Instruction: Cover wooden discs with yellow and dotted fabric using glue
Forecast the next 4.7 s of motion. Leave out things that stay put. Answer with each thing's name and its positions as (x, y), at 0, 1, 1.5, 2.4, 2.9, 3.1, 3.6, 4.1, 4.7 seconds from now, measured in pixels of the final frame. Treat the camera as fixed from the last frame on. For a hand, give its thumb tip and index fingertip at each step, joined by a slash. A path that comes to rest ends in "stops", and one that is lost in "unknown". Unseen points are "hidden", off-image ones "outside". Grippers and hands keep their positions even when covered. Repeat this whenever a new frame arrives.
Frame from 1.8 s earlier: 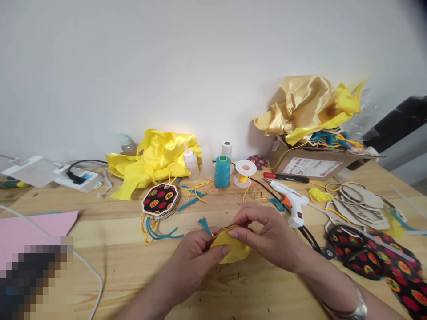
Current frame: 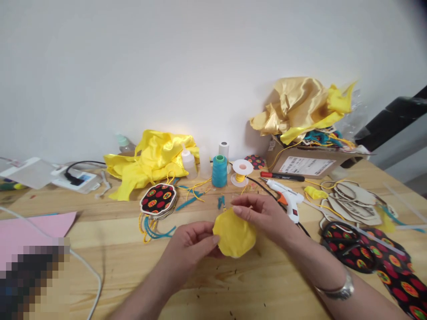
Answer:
yellow fabric-covered disc with teal tassel: (234, 232) (238, 251) (234, 242) (222, 222) (219, 217) (218, 217) (219, 218) (223, 229) (229, 246)
left hand: (225, 235)/(230, 229) (226, 235)/(231, 236) (220, 228)/(224, 229) (206, 214)/(210, 216) (203, 211)/(208, 208) (202, 211)/(207, 208) (205, 213)/(209, 211) (211, 218)/(214, 214) (218, 223)/(224, 222)
right hand: (233, 208)/(230, 208) (226, 225)/(239, 236) (229, 212)/(233, 225) (230, 210)/(234, 225) (226, 221)/(232, 231) (226, 221)/(222, 226) (225, 227)/(219, 226) (232, 207)/(230, 218) (229, 219)/(228, 224)

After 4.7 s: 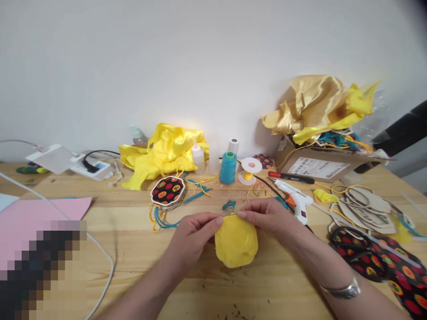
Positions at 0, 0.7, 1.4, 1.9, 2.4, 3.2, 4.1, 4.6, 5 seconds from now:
yellow fabric-covered disc with teal tassel: (236, 240) (238, 228) (238, 230) (234, 232) (232, 226) (233, 229) (224, 217) (224, 217) (221, 214)
left hand: (227, 218)/(232, 217) (231, 222)/(232, 224) (228, 220)/(233, 224) (231, 228)/(238, 221) (228, 224)/(234, 215) (230, 227)/(237, 221) (219, 213)/(222, 207) (218, 212)/(221, 206) (215, 210)/(218, 204)
right hand: (238, 214)/(235, 220) (240, 206)/(240, 212) (240, 207)/(239, 213) (239, 216)/(236, 222) (242, 212)/(238, 211) (243, 215)/(243, 219) (239, 210)/(244, 224) (239, 209)/(246, 224) (247, 192)/(238, 213)

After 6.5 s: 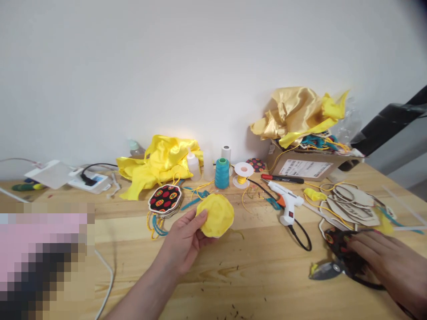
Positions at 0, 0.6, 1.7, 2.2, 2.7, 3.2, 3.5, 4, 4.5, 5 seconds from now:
black-handled scissors: (347, 262) (302, 240) (250, 213) (249, 212) (249, 212) (248, 212) (248, 213) (249, 212) (249, 210) (251, 208)
right hand: (356, 251)/(342, 249) (286, 252)/(294, 254) (241, 228)/(252, 211) (242, 224)/(251, 213) (239, 225)/(252, 215) (237, 227)/(253, 218) (238, 225)/(253, 218) (239, 224)/(252, 220) (242, 222)/(254, 219) (246, 215)/(259, 222)

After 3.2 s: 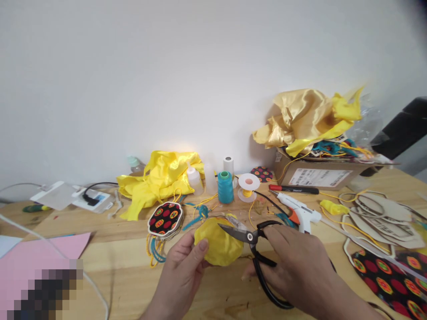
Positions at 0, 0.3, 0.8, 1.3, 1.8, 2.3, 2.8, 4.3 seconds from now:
yellow fabric-covered disc with teal tassel: (218, 241) (218, 241) (217, 241) (217, 240) (217, 241) (238, 279) (243, 301) (237, 257)
black-handled scissors: (256, 244) (256, 246) (257, 245) (257, 242) (260, 240) (274, 236) (267, 250) (274, 230)
left hand: (208, 238)/(212, 223) (208, 239)/(209, 223) (207, 238)/(210, 225) (207, 238)/(210, 225) (207, 238)/(209, 223) (229, 261)/(236, 249) (241, 282)/(250, 276) (230, 258)/(234, 247)
right hand: (245, 258)/(263, 244) (246, 255)/(262, 244) (247, 254)/(262, 247) (250, 252)/(265, 246) (254, 242)/(270, 249) (253, 258)/(263, 253) (252, 278)/(262, 269) (249, 241)/(263, 240)

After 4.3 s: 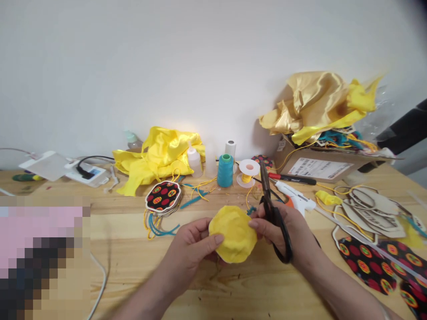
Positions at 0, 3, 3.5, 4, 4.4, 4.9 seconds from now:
yellow fabric-covered disc with teal tassel: (233, 234) (238, 247) (240, 233) (232, 245) stops
black-handled scissors: (272, 212) (273, 219) (280, 210) (267, 221) stops
left hand: (227, 234)/(231, 226) (188, 269)/(179, 243) (230, 237)/(234, 223) (234, 237)/(232, 222) (229, 237)/(232, 232) (230, 237)/(233, 235)
right hand: (246, 220)/(260, 221) (248, 231)/(261, 224) (254, 221)/(265, 215) (244, 228)/(255, 225) stops

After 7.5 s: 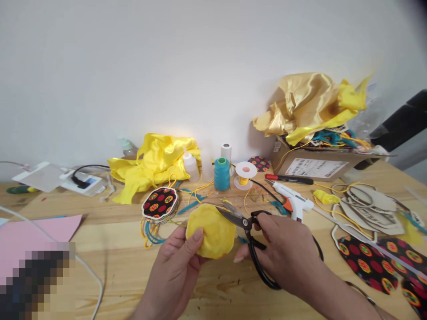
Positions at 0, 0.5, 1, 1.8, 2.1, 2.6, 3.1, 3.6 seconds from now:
black-handled scissors: (251, 229) (258, 226) (252, 232) (248, 234) (248, 234) (248, 230) (340, 188) hidden
left hand: (205, 229)/(208, 223) (202, 227)/(206, 224) (201, 222)/(203, 214) (204, 225)/(201, 207) (204, 225)/(200, 206) (202, 224)/(199, 206) (205, 224)/(204, 218) (212, 229)/(210, 226)
right hand: (241, 236)/(259, 234) (246, 224)/(264, 234) (239, 241)/(255, 235) (233, 240)/(253, 236) (235, 239)/(254, 237) (239, 233)/(259, 238) (322, 194)/(348, 207) unknown

